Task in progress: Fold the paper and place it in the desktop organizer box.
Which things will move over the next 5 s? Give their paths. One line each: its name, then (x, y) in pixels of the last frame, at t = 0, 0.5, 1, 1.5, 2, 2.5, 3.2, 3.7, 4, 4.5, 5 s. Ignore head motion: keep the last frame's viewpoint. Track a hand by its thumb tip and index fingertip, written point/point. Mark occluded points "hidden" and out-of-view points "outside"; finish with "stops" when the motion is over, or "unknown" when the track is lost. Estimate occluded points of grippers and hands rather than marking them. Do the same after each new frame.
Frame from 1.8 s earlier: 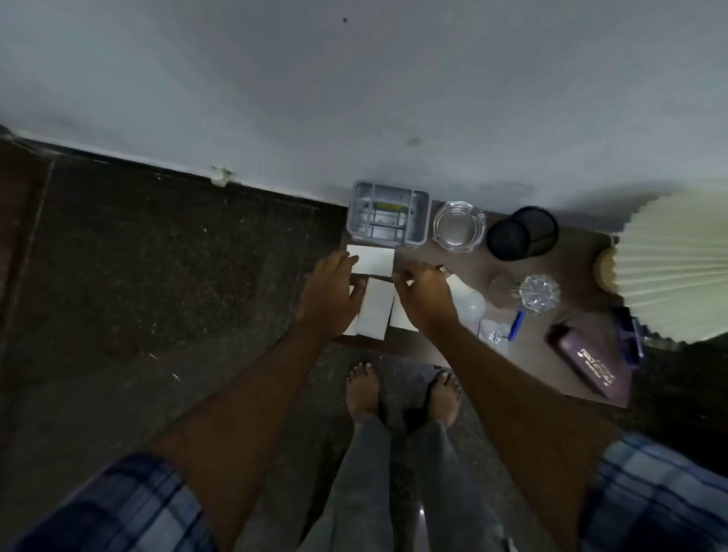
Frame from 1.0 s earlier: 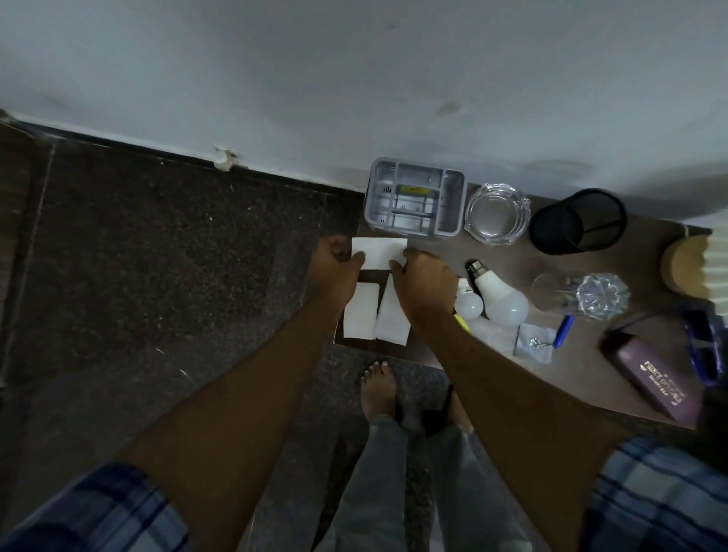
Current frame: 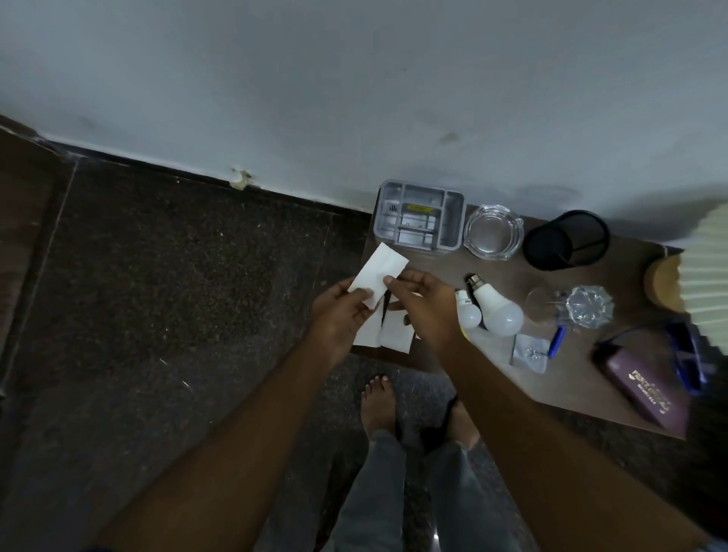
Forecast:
folded white paper: (379, 274) (419, 243) (437, 178) (429, 171) (428, 182) (425, 192) stops
left hand: (372, 295)/(366, 285) (403, 248)/(407, 244) (422, 168)/(418, 167) (415, 167)/(413, 161) (414, 180)/(416, 171) (408, 186)/(413, 172) (400, 187)/(406, 172) (392, 205)/(398, 192) (386, 242)/(389, 228) (359, 304)/(356, 292) (355, 300)/(350, 293)
right hand: (388, 277)/(395, 273) (433, 242)/(438, 252) (447, 176)/(449, 179) (442, 174)/(446, 177) (442, 180)/(447, 181) (435, 190)/(436, 175) (437, 184)/(432, 178) (440, 193)/(440, 190) (427, 225)/(429, 220) (393, 297)/(397, 290) (369, 316)/(377, 288)

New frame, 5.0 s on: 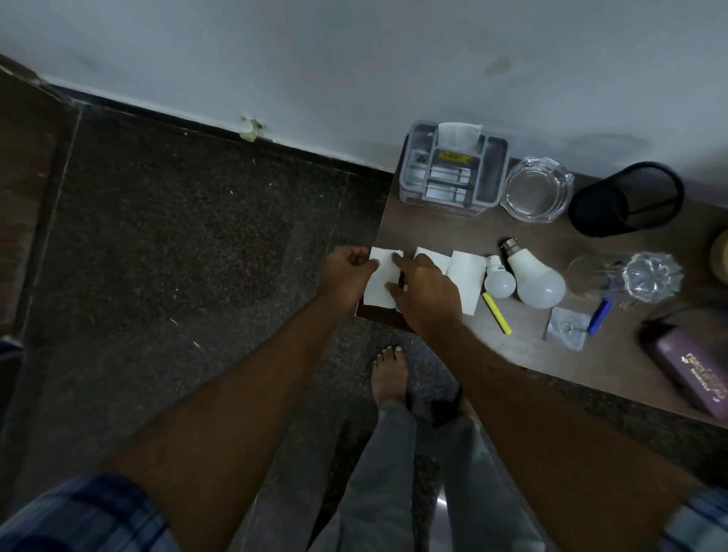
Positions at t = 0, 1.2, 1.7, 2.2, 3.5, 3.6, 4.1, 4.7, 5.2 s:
folded white paper: (382, 278) (403, 210) (436, 133) (431, 132) (414, 155) stops
folded white paper: (466, 281) (466, 281) (466, 281) (466, 281) (466, 281) (466, 281) (466, 281) (465, 281) (453, 315)
left hand: (373, 262)/(367, 255) (393, 198)/(399, 200) (395, 125)/(414, 124) (399, 125)/(410, 118) (394, 198)/(394, 187) (403, 207)/(405, 197) (441, 259)/(446, 250) (447, 309)/(450, 299) (449, 335)/(450, 344)
right hand: (388, 280)/(397, 250) (423, 225)/(411, 201) (451, 169)/(442, 122) (436, 169)/(436, 121) (430, 179)/(438, 162) (436, 188)/(440, 176) (460, 263)/(459, 243) (459, 318)/(466, 281) (466, 337)/(456, 316)

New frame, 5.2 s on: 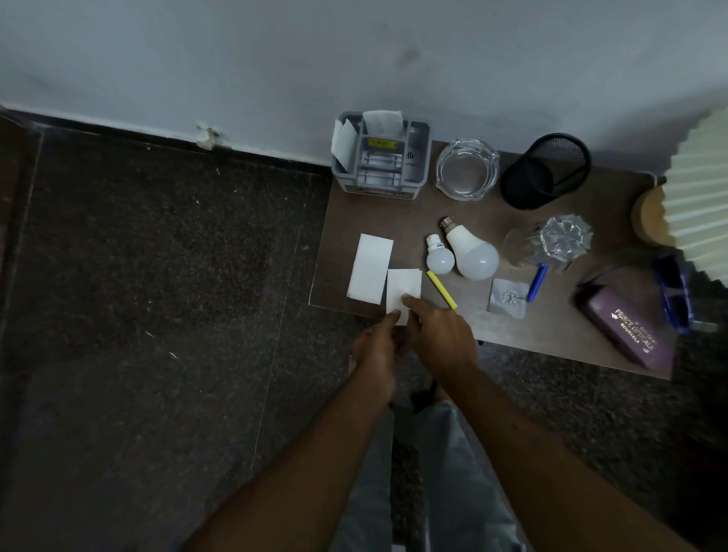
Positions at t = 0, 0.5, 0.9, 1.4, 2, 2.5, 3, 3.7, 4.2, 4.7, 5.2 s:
folded white paper: (403, 295) (404, 306) (417, 254) (420, 185) (441, 130) (431, 132) (425, 136) (421, 149) stops
long folded white paper: (370, 269) (370, 269) (370, 269) (370, 269) (370, 269) (370, 269) (370, 269) (370, 269) (368, 266) (340, 253) (326, 252)
left hand: (401, 315)/(404, 324) (406, 331)/(407, 328) (411, 278)/(411, 274) (395, 194)/(397, 191) (400, 159)/(402, 149) (402, 151)/(415, 135) (400, 150)/(409, 134) (375, 232)/(380, 218) (359, 264)/(354, 246) (331, 250)/(325, 234) (318, 240)/(317, 238)
right hand: (414, 313)/(404, 295) (410, 311)/(413, 298) (420, 246)/(429, 236) (436, 181)/(436, 188) (449, 129)/(450, 138) (428, 132)/(436, 141) (418, 137)/(429, 143) (396, 224)/(404, 219) (371, 270)/(381, 242) (343, 256)/(350, 230) (329, 250)/(334, 223)

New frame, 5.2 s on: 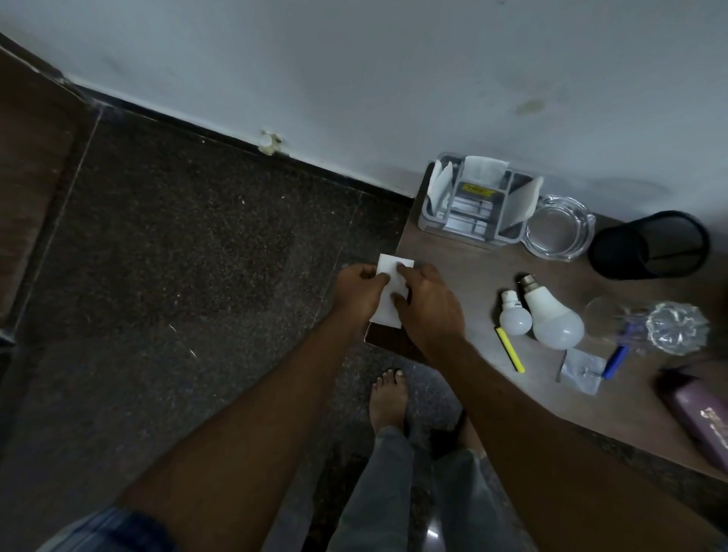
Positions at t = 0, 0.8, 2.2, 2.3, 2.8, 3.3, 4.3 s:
long folded white paper: (391, 290) (447, 272) (489, 176) (489, 178) (486, 183) stops
left hand: (382, 276)/(380, 272) (440, 253)/(442, 245) (472, 166)/(486, 144) (471, 169)/(486, 146) (474, 177)/(481, 152) (470, 180)/(478, 153) (509, 230)/(525, 213)
right hand: (396, 289)/(403, 261) (460, 253)/(470, 234) (502, 173)/(507, 171) (499, 175)/(505, 171) (497, 178)/(494, 171) (495, 182)/(492, 170) (531, 228)/(528, 221)

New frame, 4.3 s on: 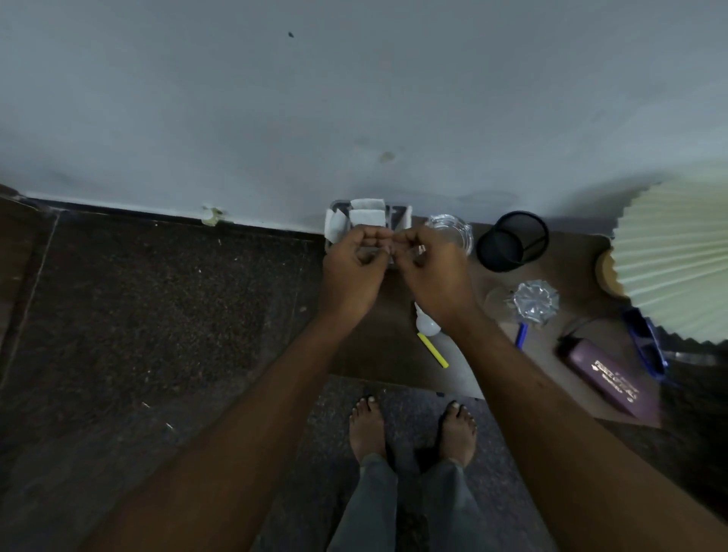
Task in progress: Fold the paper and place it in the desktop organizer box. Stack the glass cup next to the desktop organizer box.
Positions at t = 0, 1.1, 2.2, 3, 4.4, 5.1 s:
clear glass cup: (524, 303) (524, 303) (531, 304) (551, 309) (463, 214) (457, 222)
left hand: (383, 252)/(388, 237) (447, 336)/(447, 328) (529, 327)/(513, 282) (529, 277)/(532, 300) (460, 235)/(448, 191) (459, 244)/(448, 203)
right hand: (396, 248)/(396, 242) (479, 341)/(486, 329) (517, 330)/(556, 288) (526, 326)/(556, 287) (456, 238)/(488, 198) (445, 243)/(476, 207)

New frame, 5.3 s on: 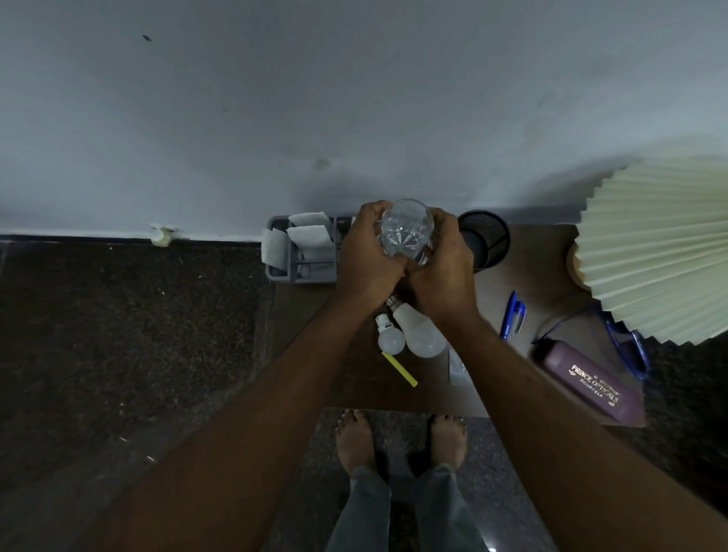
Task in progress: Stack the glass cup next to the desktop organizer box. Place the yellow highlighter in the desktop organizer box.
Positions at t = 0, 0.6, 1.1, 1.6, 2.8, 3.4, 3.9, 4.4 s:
yellow highlighter: (400, 369) (400, 369) (400, 369) (399, 370) (322, 271) stops
left hand: (409, 256)/(391, 210) (402, 261)/(382, 219) (385, 336)/(384, 324) (399, 380)/(393, 373) (310, 294)/(309, 285) (298, 301)/(288, 293) (292, 300)/(267, 283) (303, 300)/(273, 271)
right hand: (395, 256)/(425, 212) (401, 264)/(437, 217) (414, 332)/(427, 319) (408, 391)/(414, 378) (328, 270)/(328, 259) (316, 268)/(317, 262) (319, 271)/(329, 261) (331, 300)/(353, 260)

